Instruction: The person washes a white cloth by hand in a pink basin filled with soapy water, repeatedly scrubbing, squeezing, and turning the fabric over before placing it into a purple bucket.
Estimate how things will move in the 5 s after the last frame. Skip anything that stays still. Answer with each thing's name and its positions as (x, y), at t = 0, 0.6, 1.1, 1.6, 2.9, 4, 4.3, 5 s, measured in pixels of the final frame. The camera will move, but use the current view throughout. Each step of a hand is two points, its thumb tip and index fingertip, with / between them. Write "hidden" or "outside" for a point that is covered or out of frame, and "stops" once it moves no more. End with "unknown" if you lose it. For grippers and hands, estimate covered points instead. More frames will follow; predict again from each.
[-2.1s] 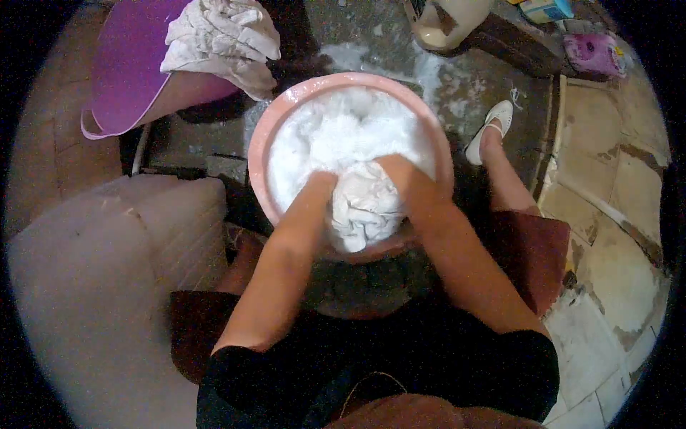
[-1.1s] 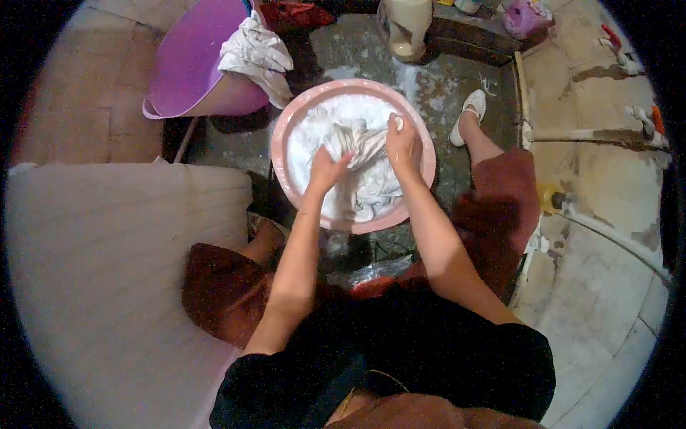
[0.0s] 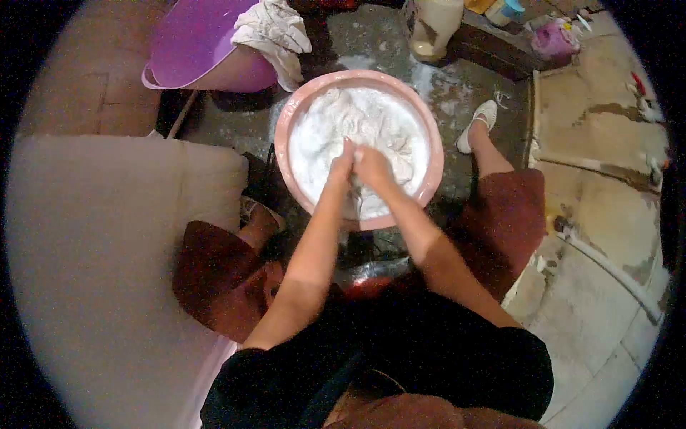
white cloth: (362, 139) (364, 166) (363, 142) (367, 186) (358, 134) (347, 180) (354, 220) (402, 167)
left hand: (344, 140)/(349, 153) (340, 149)/(347, 146) (360, 159)/(352, 143) (348, 168)/(344, 168) (351, 158)/(349, 138) (334, 153)/(353, 144) (319, 148)/(338, 140) (393, 175)/(411, 160)
right hand: (355, 156)/(358, 147) (383, 144)/(385, 147) (359, 149)/(375, 124) (363, 162)/(366, 158) (364, 160)/(363, 140) (358, 226)/(354, 197) (382, 294)/(361, 266) (388, 157)/(379, 138)

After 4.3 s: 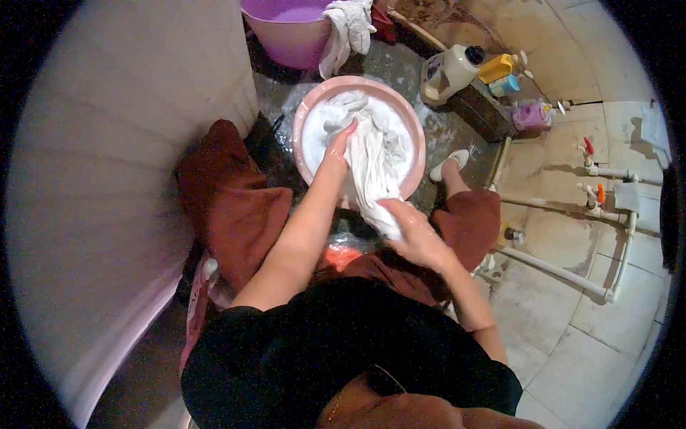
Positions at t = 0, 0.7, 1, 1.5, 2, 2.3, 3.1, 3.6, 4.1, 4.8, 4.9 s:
white cloth: (372, 172) (414, 149) (417, 145) (378, 163) (388, 126) (371, 163) (420, 158) (385, 140) (359, 151) (393, 138) (404, 141)
left hand: (356, 118)/(368, 121) (407, 150)/(421, 146) (413, 159)/(420, 150) (398, 170)/(394, 161) (375, 129)/(387, 134) (371, 139)/(390, 143) (424, 155)/(425, 140) (372, 132)/(382, 131) unknown
right hand: (389, 225)/(383, 194) (407, 139)/(400, 128) (404, 127)/(405, 112) (372, 141)/(380, 128) (399, 113)/(404, 99) (376, 173)/(376, 149) (414, 136)/(404, 134) (404, 129)/(406, 123) (382, 178)/(372, 157) (426, 135)/(431, 115) (450, 128)/(441, 112)

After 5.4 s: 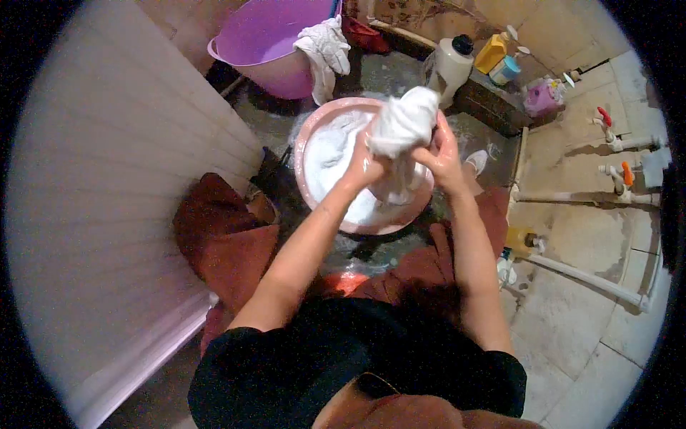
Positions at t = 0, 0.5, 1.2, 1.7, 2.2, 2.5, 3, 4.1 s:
white cloth: (403, 129) (320, 70) (309, 71) stops
white cloth: (341, 131) (341, 131) (341, 131) (346, 156) (340, 175) (351, 177) (359, 174) (363, 187)
left hand: (398, 146)/(396, 114) (313, 38)/(280, 16) (343, 133)/(337, 113) (367, 170)/(363, 160) (348, 162)/(355, 168) (352, 173)/(363, 172) (382, 200)/(376, 195) (353, 175)/(370, 175)
right hand: (409, 144)/(423, 103) (421, 128)/(431, 108) (387, 154)/(390, 144) (366, 147)/(377, 153) (340, 205)/(339, 190) (367, 184)/(372, 172) (368, 172)/(372, 156) (366, 163)/(369, 173)

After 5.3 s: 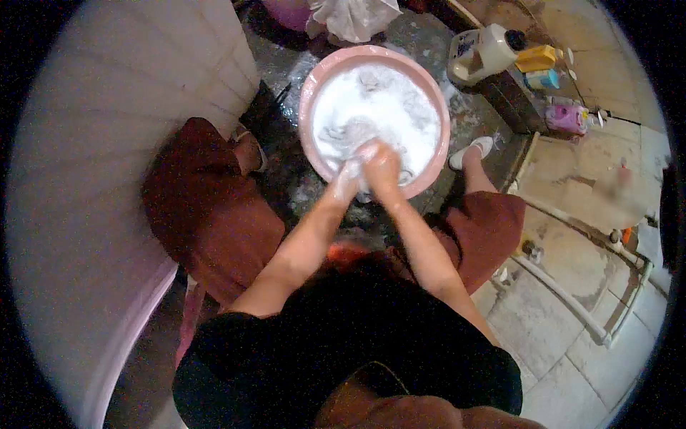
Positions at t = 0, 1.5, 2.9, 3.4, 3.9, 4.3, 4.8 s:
white cloth: (358, 145) (388, 149) (385, 148) (399, 143) (372, 155) (383, 151) (417, 123)
left hand: (375, 132)/(391, 138) (386, 132)/(399, 138) (386, 135)/(395, 135) (421, 148)/(417, 137) (367, 129)/(382, 135) (384, 138)/(393, 138) (439, 147)/(443, 127)
right hand: (368, 148)/(373, 147) (396, 137)/(398, 144) (400, 124)/(401, 129) (422, 130)/(415, 129) (359, 175)/(366, 164) (390, 140)/(400, 135) (471, 124)/(450, 117)

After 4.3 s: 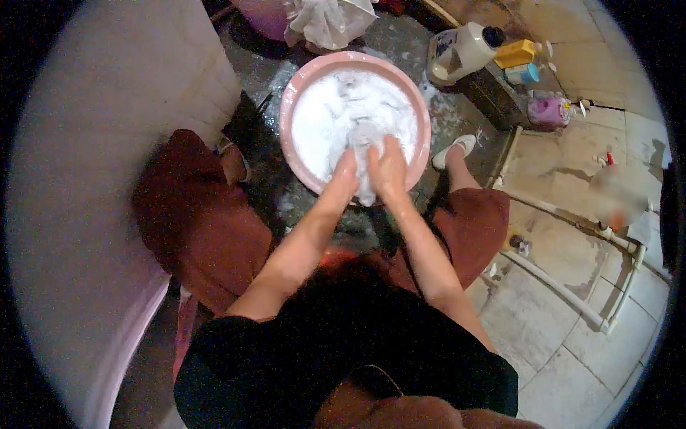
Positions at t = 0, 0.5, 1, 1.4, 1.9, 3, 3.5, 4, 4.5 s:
white cloth: (364, 156) (395, 126) (363, 150) (365, 143) (390, 132) (402, 144) (362, 157) (379, 164) (377, 158)
left hand: (364, 143)/(374, 142) (418, 149)/(421, 129) (352, 121)/(367, 131) (358, 134)/(372, 139) (433, 155)/(434, 133) (412, 170)/(413, 150) (350, 122)/(359, 126) (349, 111)/(369, 119) (340, 139)/(335, 138)
right hand: (371, 145)/(380, 139) (450, 124)/(429, 118) (345, 170)/(355, 161) (351, 150)/(363, 145) (406, 126)/(397, 125) (448, 125)/(435, 115) (353, 148)/(362, 141) (395, 122)/(392, 131) (437, 119)/(432, 124)

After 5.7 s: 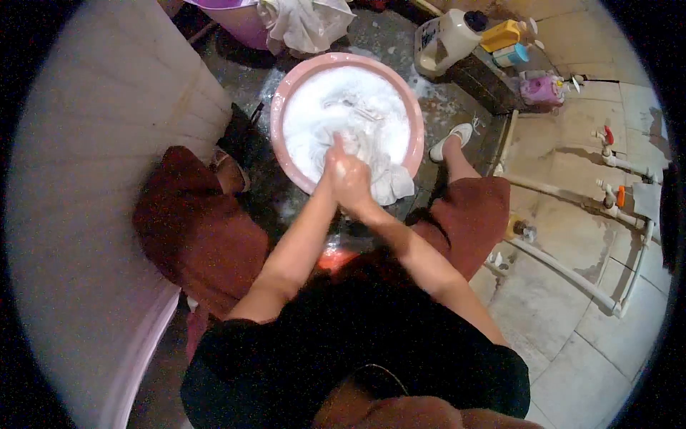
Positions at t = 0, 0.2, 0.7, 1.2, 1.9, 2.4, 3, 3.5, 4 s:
white cloth: (367, 161) (372, 160) (355, 158) (358, 152) (363, 154) (353, 159) (362, 163) (372, 147) (367, 153)
left hand: (362, 137)/(360, 132) (349, 127)/(361, 131) (364, 126)/(370, 138) (349, 135)/(347, 134) (339, 128)/(356, 128) (357, 130)/(365, 135) (358, 146)/(362, 142) (343, 116)/(365, 116) (349, 122)/(362, 122)
right hand: (342, 143)/(349, 143) (381, 119)/(385, 132) (368, 124)/(369, 111) (355, 138)/(362, 140) (360, 132)/(364, 135) (364, 137)/(367, 134) (354, 136)/(357, 143) (389, 117)/(384, 118) (344, 140)/(345, 136)

